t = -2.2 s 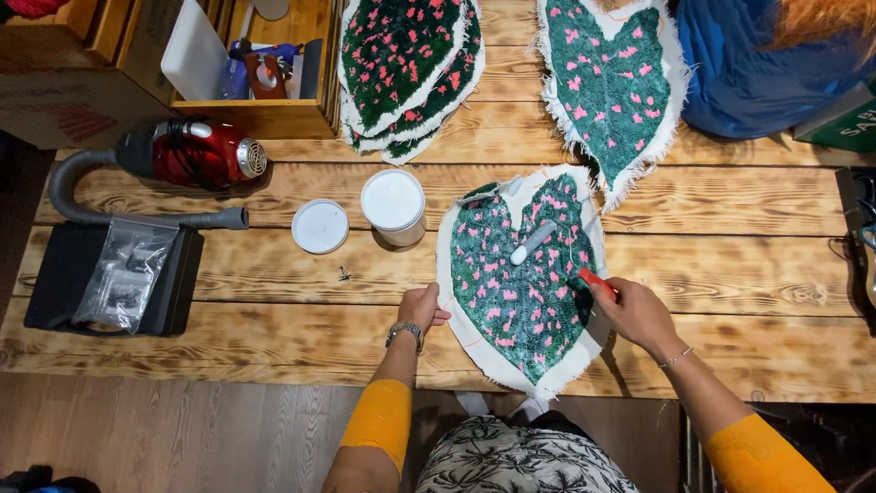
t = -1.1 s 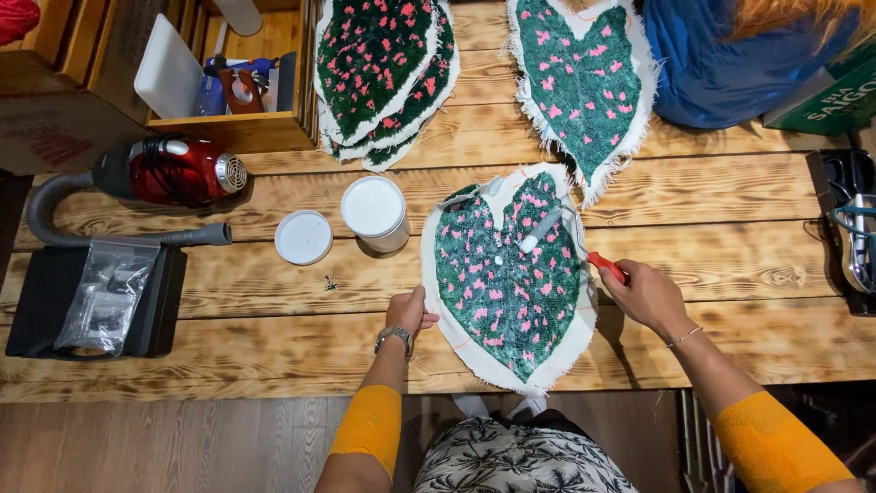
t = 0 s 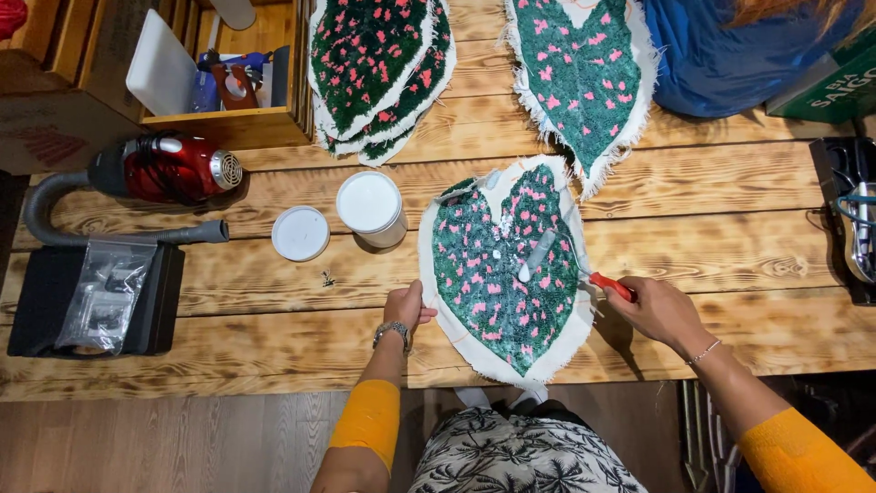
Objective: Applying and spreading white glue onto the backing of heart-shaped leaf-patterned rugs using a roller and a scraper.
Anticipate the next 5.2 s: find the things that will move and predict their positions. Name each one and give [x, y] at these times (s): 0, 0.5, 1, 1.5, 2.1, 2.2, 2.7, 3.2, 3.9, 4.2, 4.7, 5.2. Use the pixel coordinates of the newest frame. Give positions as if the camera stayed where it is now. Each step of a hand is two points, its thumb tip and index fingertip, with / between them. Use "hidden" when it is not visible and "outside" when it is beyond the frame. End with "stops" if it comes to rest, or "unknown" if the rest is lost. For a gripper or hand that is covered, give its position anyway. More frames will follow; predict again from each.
red-handled paint roller: [576, 266] [580, 289] [589, 274] [605, 281] [584, 303] [575, 306] [571, 314] [564, 320] [590, 277] [585, 269] [573, 253] [560, 279]
green and pink leaf rug with wide white border: [504, 274] [504, 273] [505, 270] [503, 270] [502, 270] [502, 271] [501, 270] [503, 269] [522, 275] stops
left hand: [419, 280]/[428, 300] [418, 282]/[427, 301] [416, 281]/[422, 302] [417, 284]/[421, 302] [416, 283]/[423, 299] [415, 283]/[423, 299] [415, 283]/[421, 301] [414, 299]/[424, 299] [611, 398]/[599, 366] [624, 400]/[592, 352] [637, 382]/[601, 333] [644, 384]/[591, 332]
right hand: [609, 295]/[618, 292] [615, 318]/[625, 307] [627, 302]/[640, 300] [640, 305]/[659, 303] [620, 323]/[631, 316] [616, 327]/[625, 321] [608, 337]/[615, 332] [603, 336]/[609, 327] [631, 282]/[633, 270] [624, 267]/[624, 255] [590, 242]/[614, 225] [585, 264]/[599, 242]

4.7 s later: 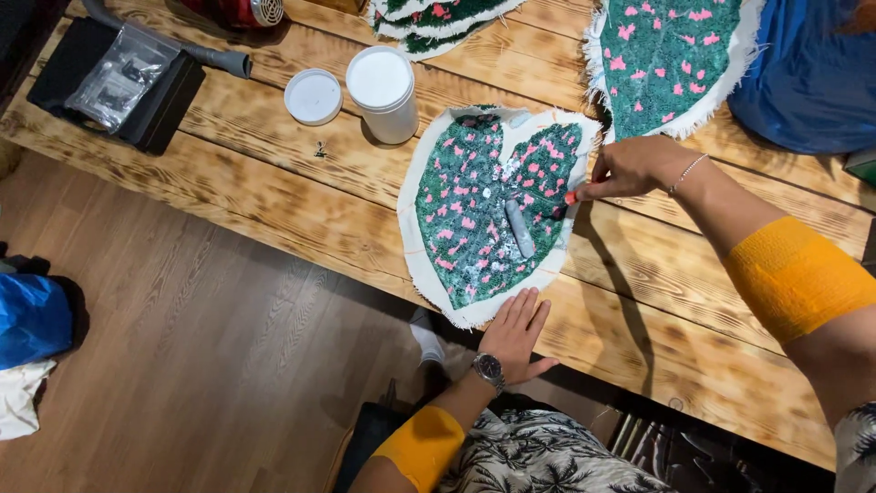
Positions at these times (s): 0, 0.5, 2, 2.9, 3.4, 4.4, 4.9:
red-handled paint roller: [553, 210] [529, 230] [507, 243] [558, 214] [538, 212] [512, 197] [520, 216]
left hand: [556, 360]/[544, 300] [558, 362]/[537, 297] [551, 372]/[539, 303] [545, 375]/[535, 306] [541, 381]/[543, 313] [402, 175]/[411, 180] [403, 200]/[414, 209]
right hand: [572, 202]/[609, 201] [556, 222]/[585, 211] [524, 239]/[559, 231] [569, 216]/[611, 218] [558, 220]/[598, 220] [534, 228]/[543, 238] [542, 239]/[550, 252]

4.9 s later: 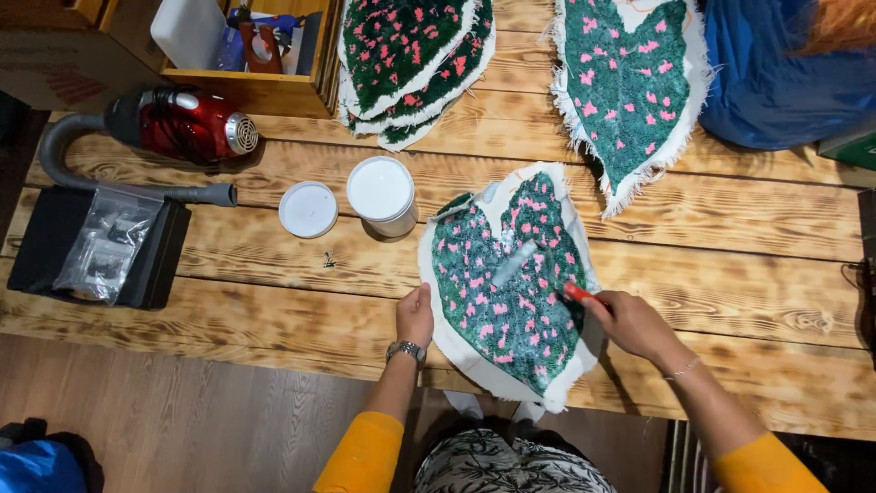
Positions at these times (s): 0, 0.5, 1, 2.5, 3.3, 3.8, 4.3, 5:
red-handled paint roller: [553, 278] [556, 269] [547, 257] [546, 302] [532, 286] [602, 283] [632, 294] [607, 294]
green and pink leaf rug with wide white border: [511, 285] [524, 290] [522, 286] [547, 309] stops
left hand: [426, 285]/[438, 289] [430, 275]/[410, 262] [419, 257]/[424, 260] [462, 261]/[459, 272] stops
right hand: [586, 299]/[591, 304] [601, 293]/[600, 272] [589, 281]/[576, 264] [576, 329]/[567, 309] [561, 305]/[550, 293] [626, 300]/[614, 290] [667, 318]/[649, 300] [641, 322]/[624, 302]

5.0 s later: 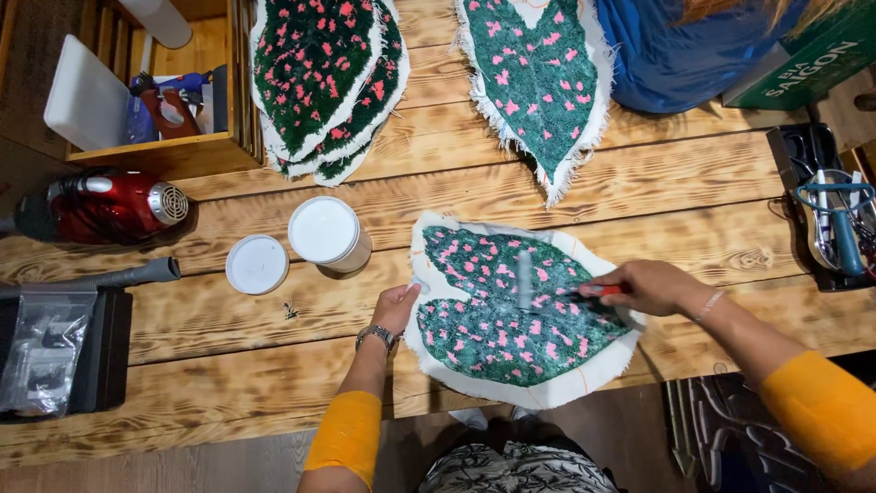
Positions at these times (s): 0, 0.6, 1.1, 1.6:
red-handled paint roller: [565, 285] [379, 248] [362, 231] [382, 226]
right hand: [602, 304]/[582, 289] [411, 272]/[414, 256] [397, 253]/[407, 268] [418, 240]/[404, 262]

